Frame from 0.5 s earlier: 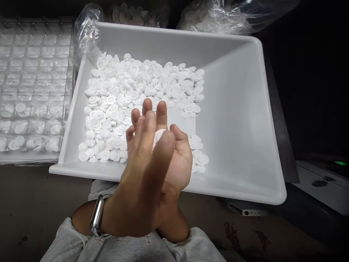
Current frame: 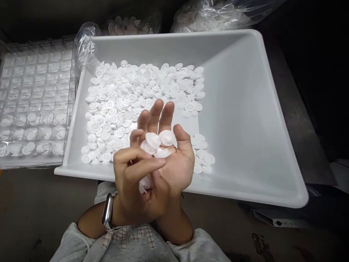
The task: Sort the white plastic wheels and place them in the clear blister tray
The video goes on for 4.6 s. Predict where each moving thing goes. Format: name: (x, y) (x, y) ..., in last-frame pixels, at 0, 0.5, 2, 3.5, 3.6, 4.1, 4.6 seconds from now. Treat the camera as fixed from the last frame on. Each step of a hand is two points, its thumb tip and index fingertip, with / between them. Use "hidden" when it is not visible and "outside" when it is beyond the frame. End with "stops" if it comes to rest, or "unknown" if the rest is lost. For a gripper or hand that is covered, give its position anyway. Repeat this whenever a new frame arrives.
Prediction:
small bunch of white plastic wheels: (159, 144) (158, 148) hidden hidden hidden hidden (47, 173)
left hand: (150, 165)/(159, 159) (132, 162)/(142, 160) (94, 142)/(104, 138) (27, 153)/(22, 151) (22, 160)/(16, 159) (39, 161)/(22, 161) (49, 156)/(39, 147)
right hand: (175, 125)/(163, 103) (173, 128)/(162, 94) unknown

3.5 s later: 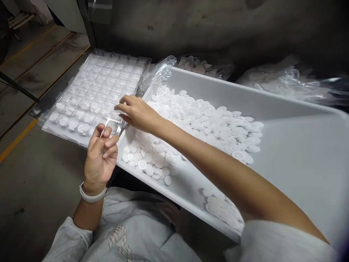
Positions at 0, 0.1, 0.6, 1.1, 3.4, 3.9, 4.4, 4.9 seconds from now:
small bunch of white plastic wheels: hidden hidden hidden (113, 157) (167, 164) (172, 162) (172, 160) (176, 162)
left hand: (111, 135)/(104, 131) (107, 139)/(99, 135) (111, 144)/(102, 139) (118, 144)/(115, 133) (174, 162)/(182, 142) (172, 159)/(178, 141) (174, 157)/(176, 140) (177, 157)/(180, 141)
right hand: (121, 117)/(118, 112) (112, 113)/(111, 105) (116, 105)/(117, 99) (134, 116)/(133, 114) (183, 158)/(179, 159) (200, 173)/(184, 171) (205, 190)/(188, 181) (182, 196)/(169, 180)

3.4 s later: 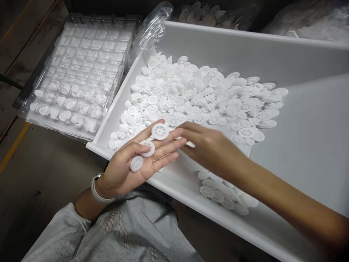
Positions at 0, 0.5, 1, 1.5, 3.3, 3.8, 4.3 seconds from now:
small bunch of white plastic wheels: (148, 147) (153, 144) (155, 142) (160, 144) (223, 181) (189, 178) (184, 177)
left hand: (155, 145)/(167, 120) (151, 141)/(163, 119) (154, 139)/(163, 118) (158, 138)/(167, 118) (237, 195)/(249, 167) (167, 171)/(151, 133) (166, 165)/(155, 128)
right hand: (174, 138)/(170, 140) (187, 155)/(168, 154) (188, 175)/(169, 166) (161, 182)/(148, 166) (256, 190)/(233, 125) (223, 169)/(228, 119) (216, 169)/(212, 119)

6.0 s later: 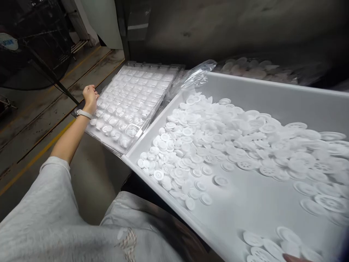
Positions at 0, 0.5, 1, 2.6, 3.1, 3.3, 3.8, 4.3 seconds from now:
handful of white plastic wheels: hidden hidden hidden hidden (198, 147) (210, 151) (181, 167) (183, 165)
left hand: (92, 77)/(95, 79) (96, 83)/(96, 84) (99, 88)/(99, 87) (102, 139)/(109, 132) (130, 150)/(126, 139) (169, 151)/(178, 149) (172, 149)/(188, 137) (172, 149)/(178, 137)

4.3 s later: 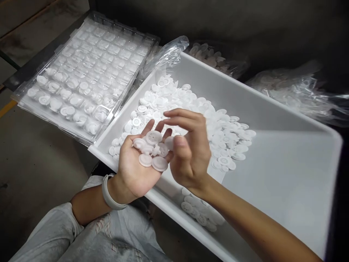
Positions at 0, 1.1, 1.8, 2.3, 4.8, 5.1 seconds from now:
handful of white plastic wheels: (154, 150) (150, 144) (153, 146) (152, 146) (158, 140) (158, 143)
left hand: (144, 134)/(152, 121) (146, 133)/(154, 120) (147, 134)/(158, 115) (148, 135)/(161, 117) (156, 138)/(167, 120) (156, 137)/(165, 120)
right hand: (179, 135)/(165, 124) (166, 125)/(153, 129) (163, 136)/(162, 135) (164, 154)/(161, 145) unknown

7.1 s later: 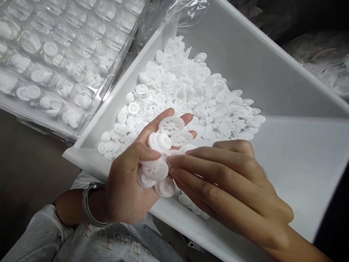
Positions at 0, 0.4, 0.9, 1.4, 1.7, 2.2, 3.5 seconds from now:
handful of white plastic wheels: (163, 156) (161, 155) (160, 155) (159, 153) (160, 153) (157, 150) (166, 160)
white spoked plastic wheel: hidden hidden hidden (177, 154) (182, 154) (184, 151) (261, 139)
left hand: (163, 149)/(175, 110) (161, 151)/(174, 110) (162, 152)/(176, 112) (156, 147)/(172, 108) (157, 145)/(169, 104) (156, 140)/(156, 99) (160, 138)/(182, 111)
right hand: (176, 169)/(169, 171) (184, 169)/(173, 168) unknown

